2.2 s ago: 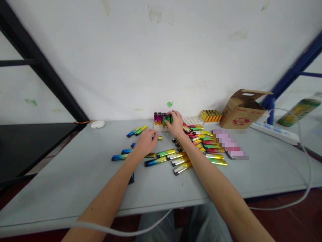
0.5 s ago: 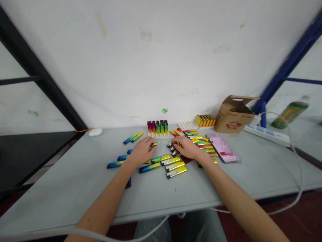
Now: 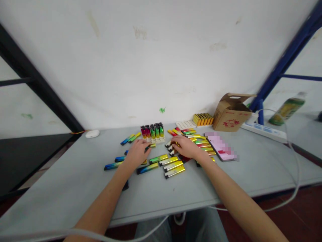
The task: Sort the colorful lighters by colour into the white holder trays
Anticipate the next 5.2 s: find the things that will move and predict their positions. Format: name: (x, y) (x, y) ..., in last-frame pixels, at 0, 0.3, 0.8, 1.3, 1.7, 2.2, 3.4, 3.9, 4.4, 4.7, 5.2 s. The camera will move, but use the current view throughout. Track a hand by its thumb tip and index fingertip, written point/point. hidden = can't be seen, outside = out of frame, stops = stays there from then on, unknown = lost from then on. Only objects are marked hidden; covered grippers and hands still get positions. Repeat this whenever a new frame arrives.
green-yellow lighter: (158, 159) (158, 159) (158, 159) (158, 159) (156, 159) (166, 141) (168, 140) (169, 141) (172, 140) stops
left hand: (150, 148)/(152, 144) (148, 150)/(151, 147) (148, 152)/(151, 149) (146, 144)/(148, 146) (148, 145)/(148, 150) (149, 148)/(149, 153) (153, 151)/(153, 153) (153, 150)/(153, 148) stops
right hand: (173, 145)/(171, 146) (173, 145)/(171, 146) (175, 141)/(171, 141) (158, 159)/(155, 156) (155, 160)/(155, 158) (168, 134)/(162, 137) (167, 137)/(166, 139) (173, 132)/(164, 136) (174, 130)/(172, 143) (173, 133)/(174, 144) (171, 135)/(173, 144)

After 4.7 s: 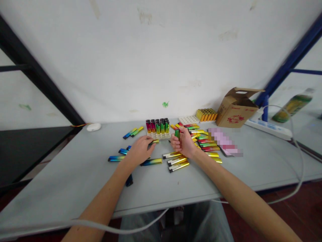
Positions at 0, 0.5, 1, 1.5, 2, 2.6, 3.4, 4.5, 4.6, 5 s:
green-yellow lighter: (177, 135) (176, 135) (176, 135) (174, 136) (171, 134) (153, 126) stops
green-yellow lighter: (137, 131) (137, 131) (137, 131) (137, 131) (137, 131) (137, 131) (137, 131) (138, 134) (137, 132) (158, 137)
left hand: (155, 144)/(155, 142) (155, 144)/(156, 142) (155, 144)/(156, 142) (155, 144)/(156, 142) (155, 144)/(155, 141) (150, 140)/(150, 139) (147, 139)/(147, 139) (138, 135)/(137, 128) (140, 132)/(137, 124) (160, 138)/(155, 128)
right hand: (177, 127)/(178, 139) (175, 129)/(177, 139) (175, 131)/(176, 140) (173, 132)/(174, 141) (169, 135)/(168, 138) (154, 126)/(150, 120) (158, 127)/(153, 123) (171, 134)/(167, 134) (169, 135)/(165, 133) (157, 145)/(154, 142)

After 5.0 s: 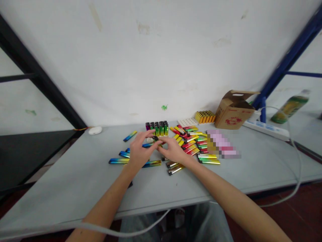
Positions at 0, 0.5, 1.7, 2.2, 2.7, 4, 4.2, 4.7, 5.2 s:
green-yellow lighter: (156, 139) (170, 134) (170, 136) (171, 135) (174, 135) (171, 137) stops
left hand: (159, 141)/(154, 131) (150, 135)/(151, 131) (153, 138)/(155, 140) (152, 143)/(152, 142) (154, 143)/(155, 142) stops
right hand: (156, 147)/(154, 145) (169, 131)/(168, 136) (166, 133)/(161, 131) (173, 126)/(168, 136) (174, 128)/(177, 139) (170, 131)/(173, 142) stops

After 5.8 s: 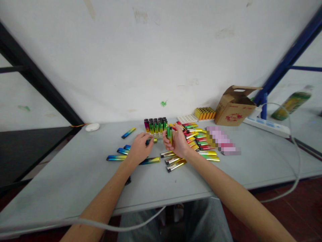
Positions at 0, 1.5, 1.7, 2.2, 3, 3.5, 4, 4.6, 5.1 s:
green-yellow lighter: (169, 134) (167, 134) (164, 134) (159, 133) (149, 126) stops
left hand: (152, 139)/(153, 140) (152, 138)/(154, 139) (152, 139)/(154, 139) (148, 137)/(150, 137) (141, 136)/(142, 136) (142, 136)/(143, 136) (142, 136)/(144, 136) (146, 135)/(148, 136) (151, 140)/(152, 141)
right hand: (174, 123)/(165, 136) (164, 129)/(161, 130) (162, 132)/(162, 124) (160, 131)/(161, 127) (147, 128)/(146, 124) (147, 128)/(146, 124) (152, 130)/(147, 122) (175, 133)/(168, 130) (165, 141)/(161, 139)

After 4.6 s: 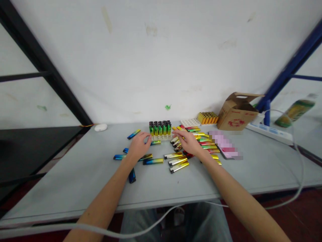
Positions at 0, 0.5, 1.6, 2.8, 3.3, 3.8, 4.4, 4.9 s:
blue-yellow lighter: (132, 147) (132, 147) (132, 147) (132, 147) (132, 147) (151, 149) (153, 143) (166, 130)
left hand: (150, 136)/(152, 137) (155, 142)/(156, 142) (156, 144)/(157, 138) (140, 135)/(144, 134) (130, 128)/(130, 128) (137, 131)/(138, 136) (138, 132)/(140, 136) (139, 132)/(140, 136)
right hand: (178, 136)/(171, 133) (169, 143)/(165, 141) (170, 140)/(165, 140) (167, 158)/(166, 159) (159, 152)/(151, 150) (156, 150)/(157, 152) (157, 146)/(155, 143) (161, 130)/(164, 136)

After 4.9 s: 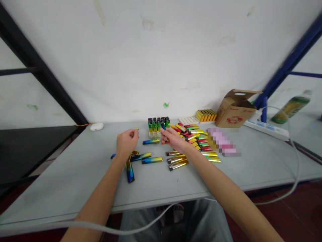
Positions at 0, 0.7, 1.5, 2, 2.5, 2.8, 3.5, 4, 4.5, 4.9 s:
blue-yellow lighter: (165, 128) (169, 131) (170, 131) (170, 133) (168, 133) (168, 133) (167, 134) (167, 134) (170, 130) (168, 129)
left hand: (137, 130)/(138, 135) (141, 132)/(142, 136) (143, 133)/(144, 137) (145, 134)/(146, 138) stops
right hand: (160, 128)/(163, 134) (171, 121)/(167, 131) (171, 123)/(171, 135) (168, 126)/(172, 136) (166, 128)/(169, 137) (167, 126)/(169, 137) (166, 128)/(169, 136) (166, 126)/(168, 138) (165, 128)/(166, 128) (165, 126)/(164, 128)

